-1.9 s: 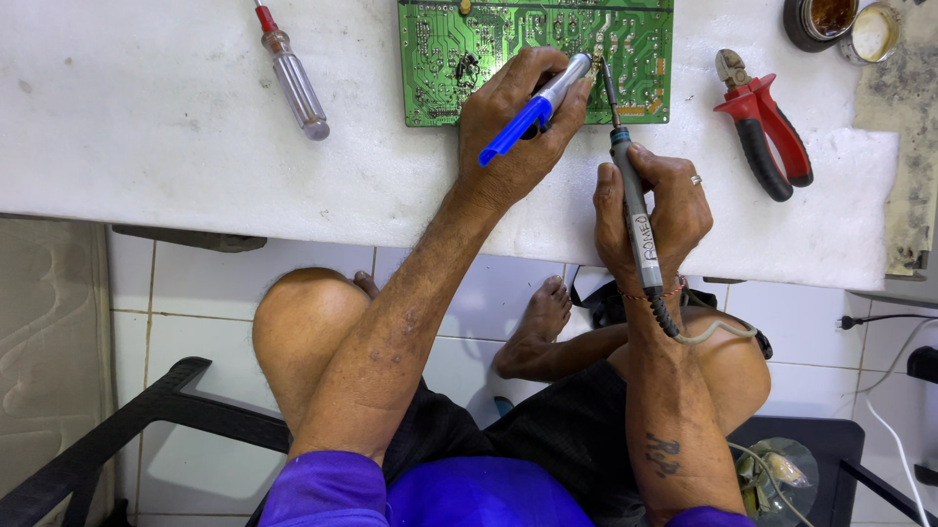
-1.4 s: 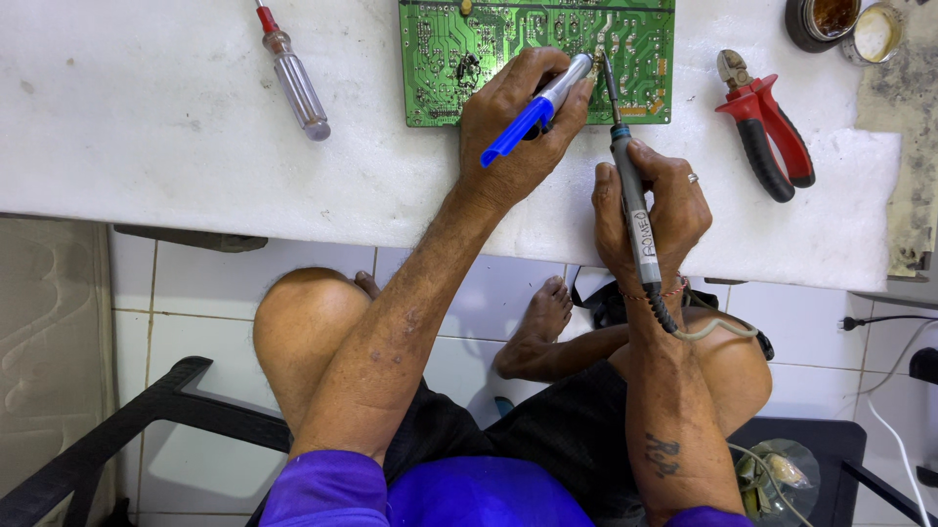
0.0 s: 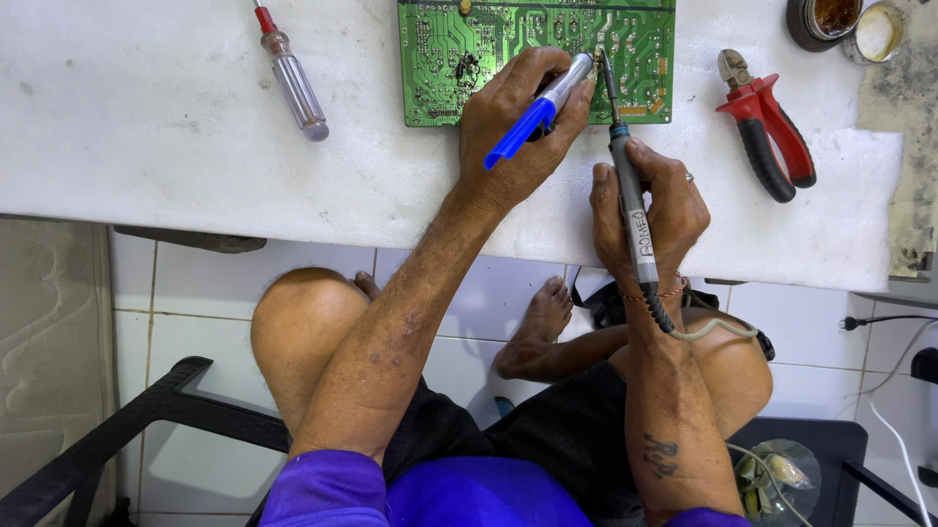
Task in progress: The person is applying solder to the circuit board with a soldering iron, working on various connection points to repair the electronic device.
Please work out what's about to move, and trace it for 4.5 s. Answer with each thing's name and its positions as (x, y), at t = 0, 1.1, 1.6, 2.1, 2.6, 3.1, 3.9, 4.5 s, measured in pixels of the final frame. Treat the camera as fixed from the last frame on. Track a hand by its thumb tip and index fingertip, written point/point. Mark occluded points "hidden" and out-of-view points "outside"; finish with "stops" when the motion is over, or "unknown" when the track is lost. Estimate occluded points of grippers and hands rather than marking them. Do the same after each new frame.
blue and silver desoldering pump: (544, 108) (548, 112) (544, 111) (546, 109) (541, 109) (520, 85) (494, 54) (501, 51)
grey soldering iron: (633, 193) (631, 190) (630, 193) (701, 148) (739, 134) (745, 136) (767, 121) (780, 100)
left hand: (587, 83)/(571, 74) (593, 85)/(572, 74) (586, 85)/(570, 74) (585, 88)/(569, 78) (590, 86)/(571, 71) (579, 61)/(562, 59) (565, 39)/(556, 35) (573, 34)/(561, 33)
right hand: (605, 166)/(633, 149) (600, 166)/(630, 146) (603, 165)/(627, 152) (655, 100)/(668, 113) (682, 89)/(698, 103) (687, 92)/(695, 99) (700, 68)/(707, 91) (717, 50)/(730, 89)

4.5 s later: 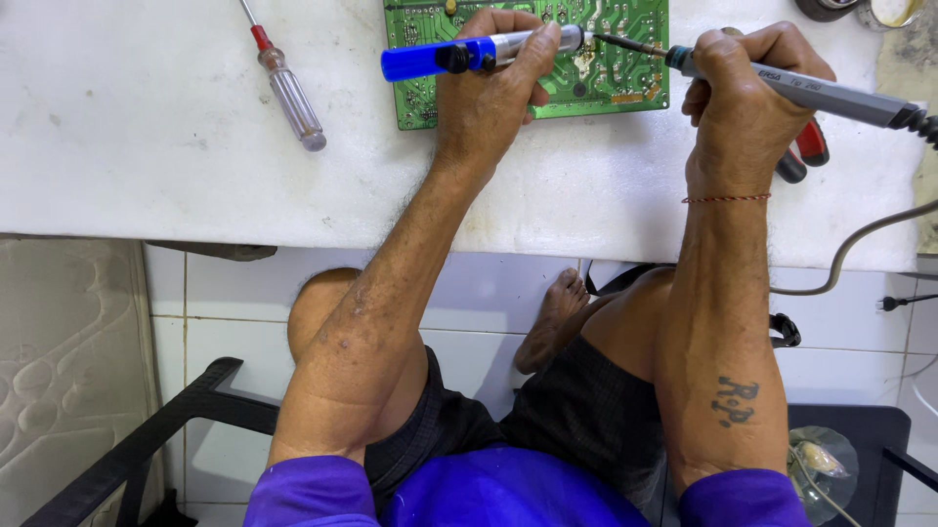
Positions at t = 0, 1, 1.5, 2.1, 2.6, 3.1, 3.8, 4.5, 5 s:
blue and silver desoldering pump: (485, 53) (499, 53) (501, 64) (505, 65) (505, 67) (506, 69) (494, 61) stops
grey soldering iron: (774, 82) (763, 91) (763, 94) (754, 97) stops
left hand: (554, 31)/(544, 31) (565, 28)/(553, 33) (566, 41)/(553, 46) (567, 44)/(553, 51) (568, 46)/(554, 51) (568, 46)/(554, 54) (556, 33)/(548, 43) (567, 39)/(560, 66) (563, 38)/(553, 68)
right hand: (706, 34)/(721, 74) (710, 53)/(723, 88) (719, 56)/(731, 92) (715, 60)/(729, 100) stops

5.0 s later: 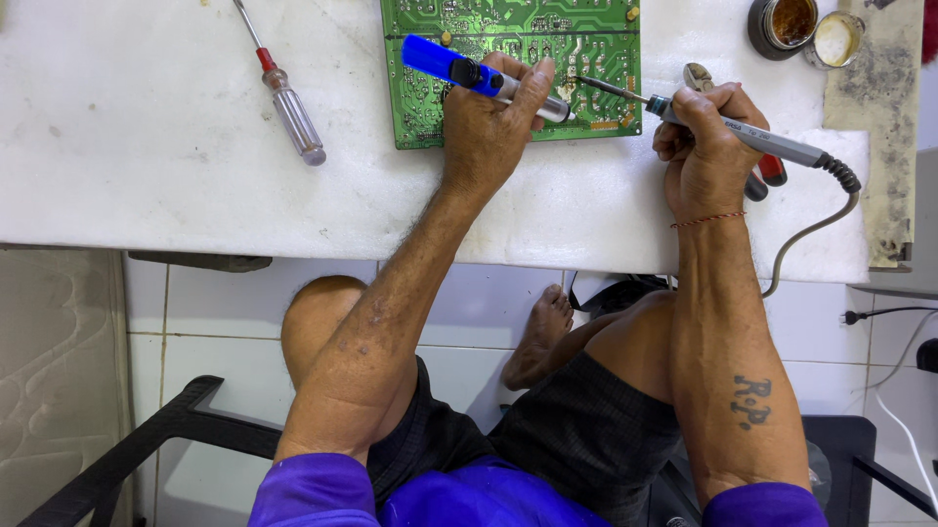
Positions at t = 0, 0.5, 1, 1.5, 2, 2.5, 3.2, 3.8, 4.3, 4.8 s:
blue and silver desoldering pump: (491, 82) (494, 83) (498, 85) (497, 86) (497, 86) (499, 87) (503, 92) stops
left hand: (548, 66)/(539, 93) (551, 72)/(542, 95) (556, 76)/(544, 99) (555, 76)/(543, 99) (556, 77)/(545, 99) (559, 79)/(545, 96) (561, 80)/(547, 99) (561, 82)/(548, 102) stops

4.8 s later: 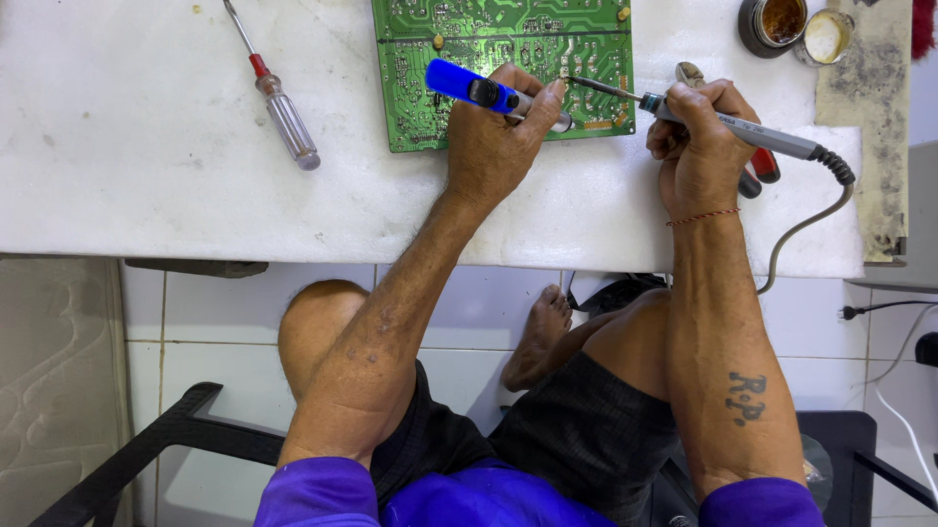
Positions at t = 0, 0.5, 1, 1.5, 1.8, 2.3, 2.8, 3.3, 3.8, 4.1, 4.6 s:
blue and silver desoldering pump: (501, 98) (504, 98) (503, 98) (506, 100) (507, 101) (507, 100) (507, 100) (507, 100) (494, 94) (487, 87) (480, 78)
left hand: (560, 87)/(545, 106) (562, 89)/(547, 106) (562, 89)/(545, 107) (563, 90)/(547, 108) (565, 90)/(549, 106) (565, 91)/(549, 108) (564, 92)/(548, 109) (564, 93)/(546, 109) (555, 85)/(543, 105) (548, 77)/(539, 97) (540, 68)/(533, 83)

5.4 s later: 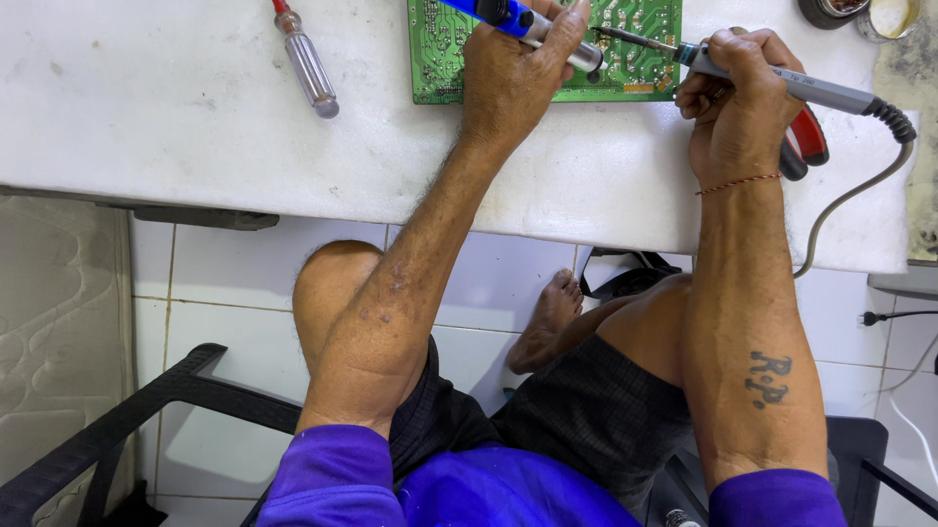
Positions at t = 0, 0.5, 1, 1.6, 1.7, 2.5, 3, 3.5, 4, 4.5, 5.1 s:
blue and silver desoldering pump: (516, 21) (525, 28) (530, 33) (535, 38) (536, 38) (549, 48) (551, 51) (552, 59) stops
left hand: (583, 11)/(577, 36) (592, 19)/(579, 43) (595, 28)/(579, 46) (603, 30)/(585, 46) (602, 30)/(586, 46) (614, 39)/(590, 64) (614, 41)/(590, 68) (610, 47)/(592, 66) stops

